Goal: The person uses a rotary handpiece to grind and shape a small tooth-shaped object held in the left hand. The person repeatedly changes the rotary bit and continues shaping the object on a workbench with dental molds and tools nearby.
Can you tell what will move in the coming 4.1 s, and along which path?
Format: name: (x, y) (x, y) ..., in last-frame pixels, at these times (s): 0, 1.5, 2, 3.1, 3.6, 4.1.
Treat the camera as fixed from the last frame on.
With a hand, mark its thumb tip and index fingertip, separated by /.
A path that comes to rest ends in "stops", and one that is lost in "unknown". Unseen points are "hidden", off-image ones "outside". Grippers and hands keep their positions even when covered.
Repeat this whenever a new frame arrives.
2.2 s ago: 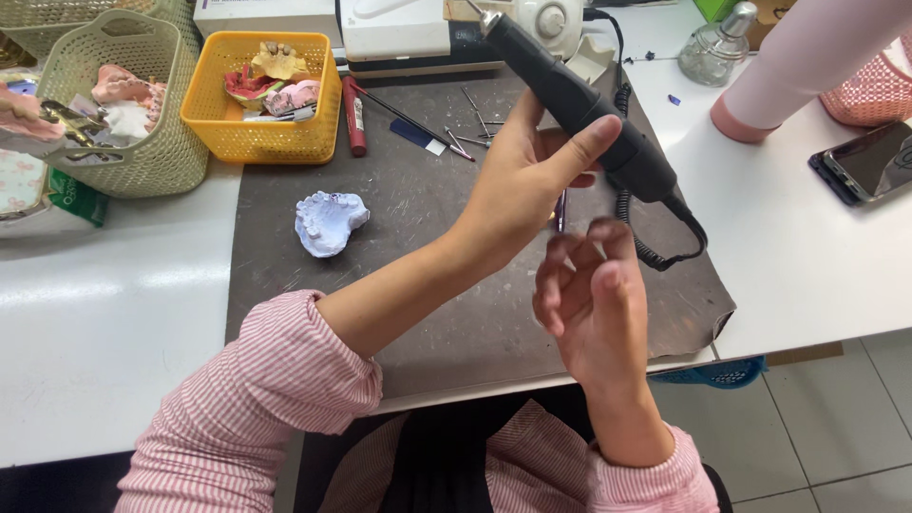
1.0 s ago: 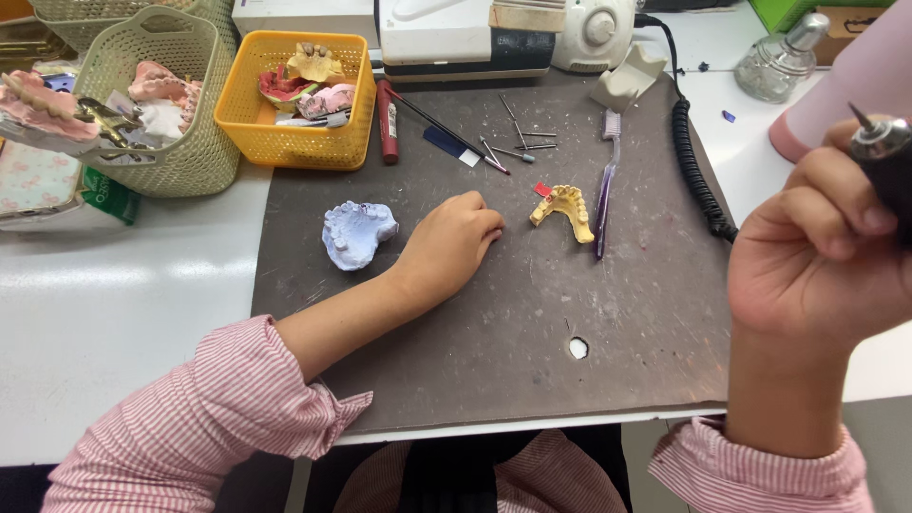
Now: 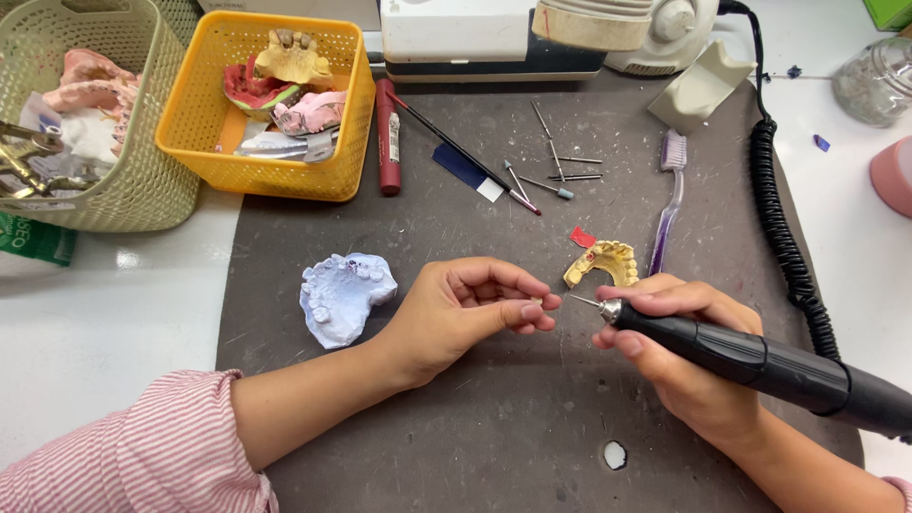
black rotary handpiece: (762, 365) (734, 393) (727, 394) (731, 400) (723, 396) (720, 398)
small tooth-shaped dental crown: (537, 301) (548, 316) stops
left hand: (528, 309)/(545, 292) (532, 326)/(550, 311) stops
right hand: (627, 337)/(635, 305) (600, 355)/(608, 330) (590, 354)/(598, 325) (595, 356)/(604, 330) (589, 354)/(597, 326) (585, 355)/(596, 326)

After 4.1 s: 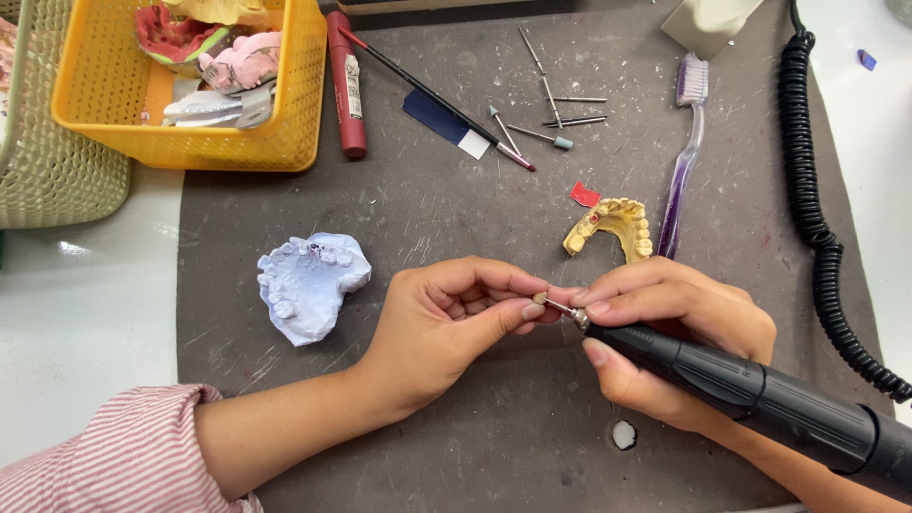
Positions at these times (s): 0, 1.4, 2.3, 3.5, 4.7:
black rotary handpiece: (755, 393) (763, 379) (760, 374) stops

